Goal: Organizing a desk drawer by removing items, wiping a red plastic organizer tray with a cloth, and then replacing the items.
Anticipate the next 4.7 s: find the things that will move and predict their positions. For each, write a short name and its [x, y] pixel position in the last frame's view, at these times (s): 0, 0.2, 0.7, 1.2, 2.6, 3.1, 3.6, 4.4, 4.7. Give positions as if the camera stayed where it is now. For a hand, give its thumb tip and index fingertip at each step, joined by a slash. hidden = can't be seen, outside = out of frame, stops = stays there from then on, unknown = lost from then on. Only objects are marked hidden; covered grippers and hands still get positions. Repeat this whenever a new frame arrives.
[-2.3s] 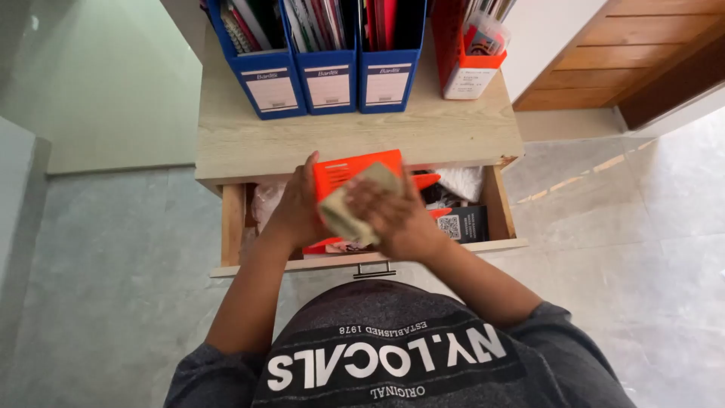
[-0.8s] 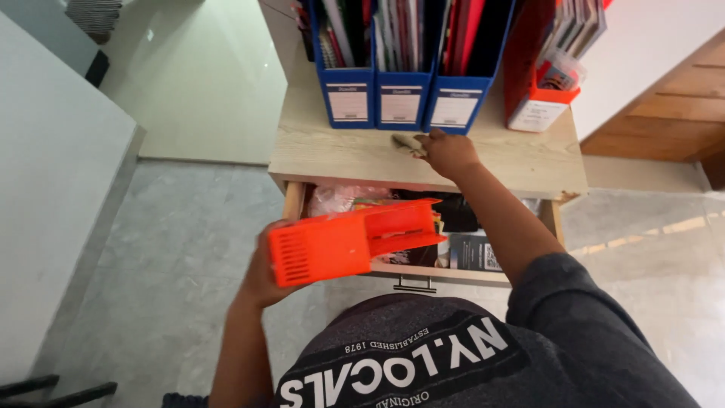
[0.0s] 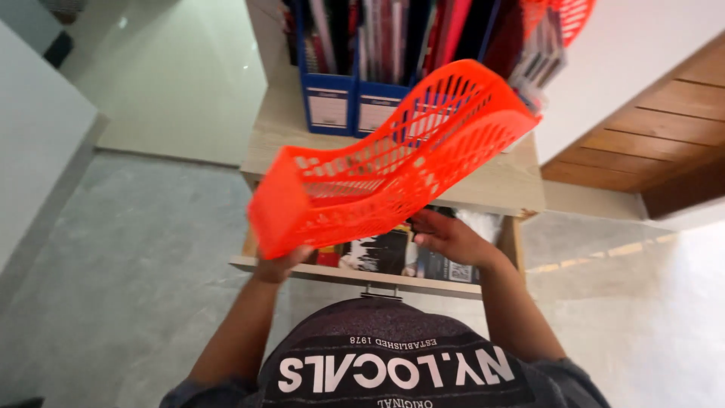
red plastic file holder without label: [391, 170] [444, 161] [467, 160] [492, 148] [477, 118] stops
worn black-and-white book: [377, 252] [377, 252] [377, 252] [377, 252] [369, 253] [358, 259] [388, 242] [494, 73] [478, 86]
left hand: [318, 265]/[295, 221] [369, 257]/[356, 220] [437, 266]/[415, 217] [458, 268]/[450, 219] [358, 285]/[342, 262] [344, 269]/[352, 241] [369, 241]/[377, 230] [349, 297]/[348, 265] [348, 298]/[346, 265]
right hand: [408, 237]/[405, 210] [449, 219]/[471, 193] [473, 211]/[485, 186] [462, 241]/[476, 216] [383, 265]/[390, 228] [368, 262]/[369, 241] [405, 258]/[408, 267] [481, 104]/[491, 101] [469, 118]/[471, 121]

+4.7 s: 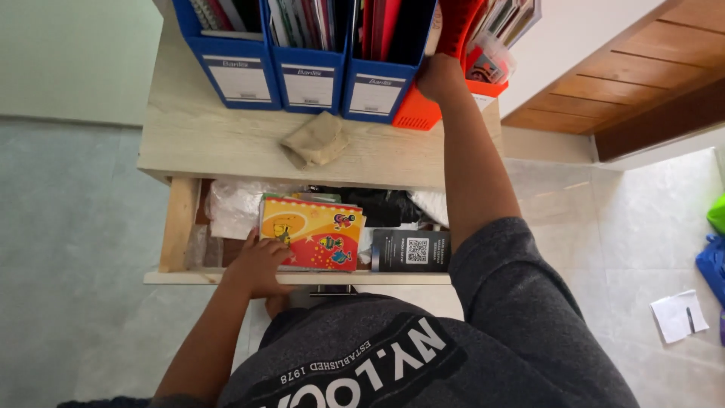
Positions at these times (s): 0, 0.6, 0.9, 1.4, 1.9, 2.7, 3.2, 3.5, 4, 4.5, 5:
worn black-and-white book: [434, 32] [438, 34] [442, 26] [454, 21] [444, 56] stops
red and yellow cartoon book: [312, 235] [312, 235] [312, 235] [312, 235] [312, 235] [311, 234] [307, 241] [313, 257] [312, 218] [325, 224] [509, 111]
left hand: [296, 291]/[293, 252] [297, 288]/[291, 251] [298, 288]/[289, 250] [298, 287]/[289, 251] [299, 287]/[282, 257] [296, 289]/[281, 260] [300, 268]/[287, 224] [300, 237]/[297, 231] [268, 222]/[260, 210] [289, 230]/[275, 201] [299, 259]/[291, 239]
right hand: [425, 70]/[428, 74] [432, 54]/[452, 25] [425, 48]/[444, 17] [450, 52]/[449, 44] [355, 190]/[366, 195] [348, 221]/[356, 206] [340, 233]/[332, 219] [346, 249]/[334, 240] [342, 241]/[358, 201] [356, 231]/[349, 226] [501, 148]/[506, 145]

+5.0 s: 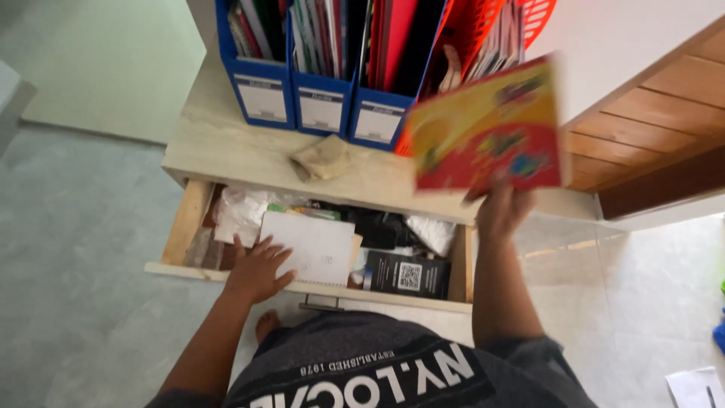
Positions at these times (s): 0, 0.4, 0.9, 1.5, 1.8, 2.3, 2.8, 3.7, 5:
red and yellow cartoon book: [487, 130] [489, 52] hidden hidden hidden hidden hidden hidden [447, 69]
spiral notebook with black cover and white back: [307, 248] [307, 248] [307, 248] [295, 248] [295, 250] [291, 263] [305, 246] [292, 256] [515, 118]
cream spiral workbook: [355, 252] [355, 252] [355, 252] [355, 252] [355, 252] [355, 252] [355, 252] [355, 252] [314, 248]
left hand: [295, 271]/[291, 253] [295, 274]/[291, 251] [294, 275]/[289, 256] [298, 272]/[283, 266] [296, 272]/[281, 266] [293, 276]/[268, 278] [284, 255]/[268, 256] [272, 251]/[257, 238] [278, 268]/[270, 264]
right hand: [488, 173]/[492, 170] [483, 72]/[466, 88] [431, 103]/[427, 109] [329, 266]/[327, 225] [330, 253]/[333, 216] [340, 255]/[335, 247] [361, 230]/[355, 227] [325, 240]/[324, 227] [509, 156]/[529, 153]

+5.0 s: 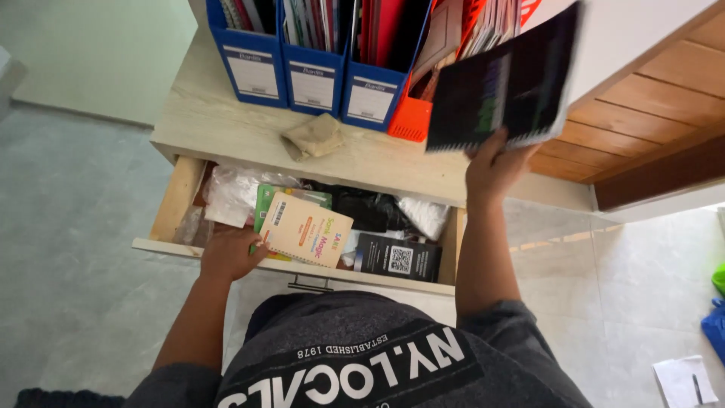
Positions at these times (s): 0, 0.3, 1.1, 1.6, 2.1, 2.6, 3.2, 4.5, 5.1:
spiral notebook with black cover and white back: [504, 85] [499, 54] [423, 41] [403, 72] stops
cream spiral workbook: [306, 229] [305, 229] [305, 230] [307, 228] [302, 227] [299, 225] [296, 199] [439, 57] hidden
left hand: [268, 246]/[261, 242] [266, 243]/[259, 244] [270, 244]/[259, 245] [274, 246]/[261, 241] [270, 248]/[260, 243] [263, 253]/[253, 232] [270, 252]/[249, 225] [265, 245]/[257, 242] [267, 240]/[256, 243]
right hand: [500, 132]/[520, 128] [514, 85]/[537, 72] [420, 77]/[425, 78] [389, 142]/[412, 121] [314, 260]/[309, 233] [310, 267]/[296, 238] [323, 227]/[323, 224] [425, 91]/[431, 85] [430, 90]/[432, 82]

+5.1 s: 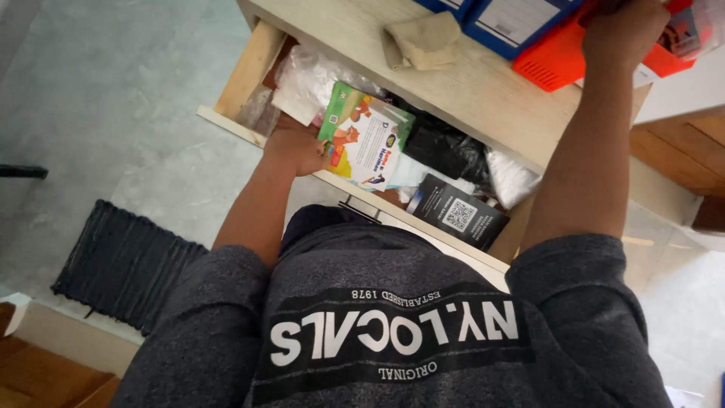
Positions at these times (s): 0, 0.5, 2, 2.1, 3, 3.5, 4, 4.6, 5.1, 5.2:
red plastic file holder without label: [563, 54] [563, 54] [563, 54] [563, 54] [563, 54] [596, 30] [657, 3] stops
green and white picture book: [365, 136] [365, 136] outside outside hidden hidden hidden hidden hidden hidden
left hand: [331, 149]/[318, 148] [332, 156]/[317, 156] [322, 164]/[306, 166] [322, 162]/[306, 171] [323, 164]/[311, 175] [323, 163]/[309, 176] [322, 161]/[316, 169] [320, 162]/[315, 156] [330, 159]/[325, 153] [331, 159]/[323, 160]

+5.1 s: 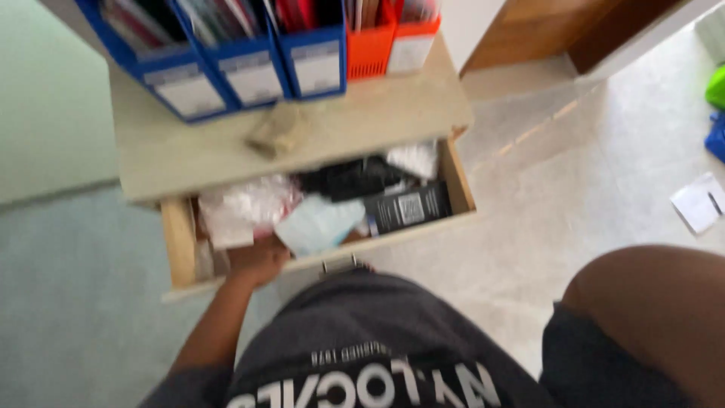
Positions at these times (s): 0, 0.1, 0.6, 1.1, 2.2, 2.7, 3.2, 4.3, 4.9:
clear oil pastel box: [418, 9] [418, 9] [418, 9] [416, 12] [405, 106] stops
yellow and purple book: hidden hidden hidden hidden hidden hidden outside outside [337, 226]
left hand: [287, 253]/[281, 251] [287, 253]/[284, 257] [298, 267]/[288, 253] [296, 264]/[282, 260] [295, 257]/[279, 258] stops
right hand: [572, 147]/[593, 111] [549, 145]/[573, 107] [483, 77]/[534, 38] [421, 25]/outside [439, 100]/[441, 110] [432, 93]/[444, 87] outside outside [310, 202]/[289, 200]

